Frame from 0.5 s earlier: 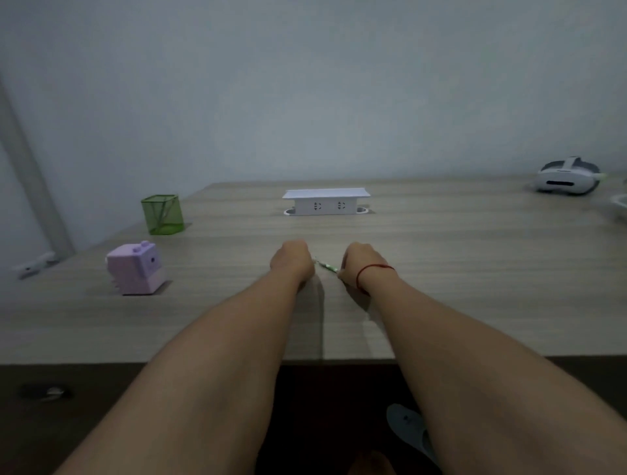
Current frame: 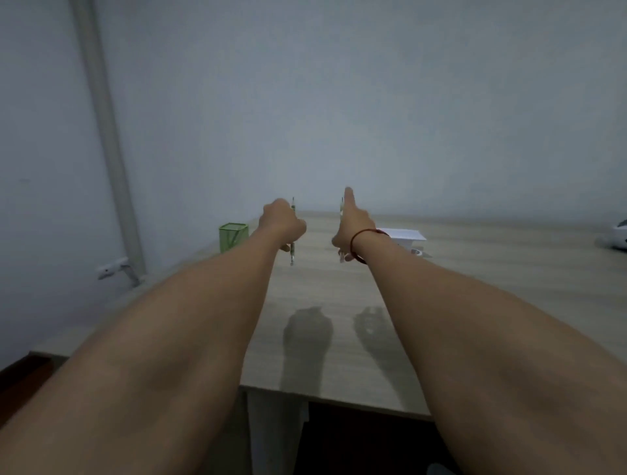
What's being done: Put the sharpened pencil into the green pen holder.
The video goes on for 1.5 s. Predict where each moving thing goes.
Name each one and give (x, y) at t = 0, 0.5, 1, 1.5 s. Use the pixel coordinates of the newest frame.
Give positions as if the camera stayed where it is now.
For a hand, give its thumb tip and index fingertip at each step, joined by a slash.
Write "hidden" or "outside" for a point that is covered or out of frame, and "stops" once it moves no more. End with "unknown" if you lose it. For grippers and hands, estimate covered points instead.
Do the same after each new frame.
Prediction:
green patterned pencil: (293, 232) (215, 190) (216, 210) (223, 229)
green patterned pencil: (342, 228) (254, 188) (240, 200) (239, 223)
left hand: (299, 224)/(292, 225) (215, 181)/(210, 183) (213, 200)/(209, 198) (217, 220)/(215, 229)
right hand: (342, 239)/(347, 190) (249, 192)/(256, 177) (237, 195)/(241, 193) (243, 210)/(243, 204)

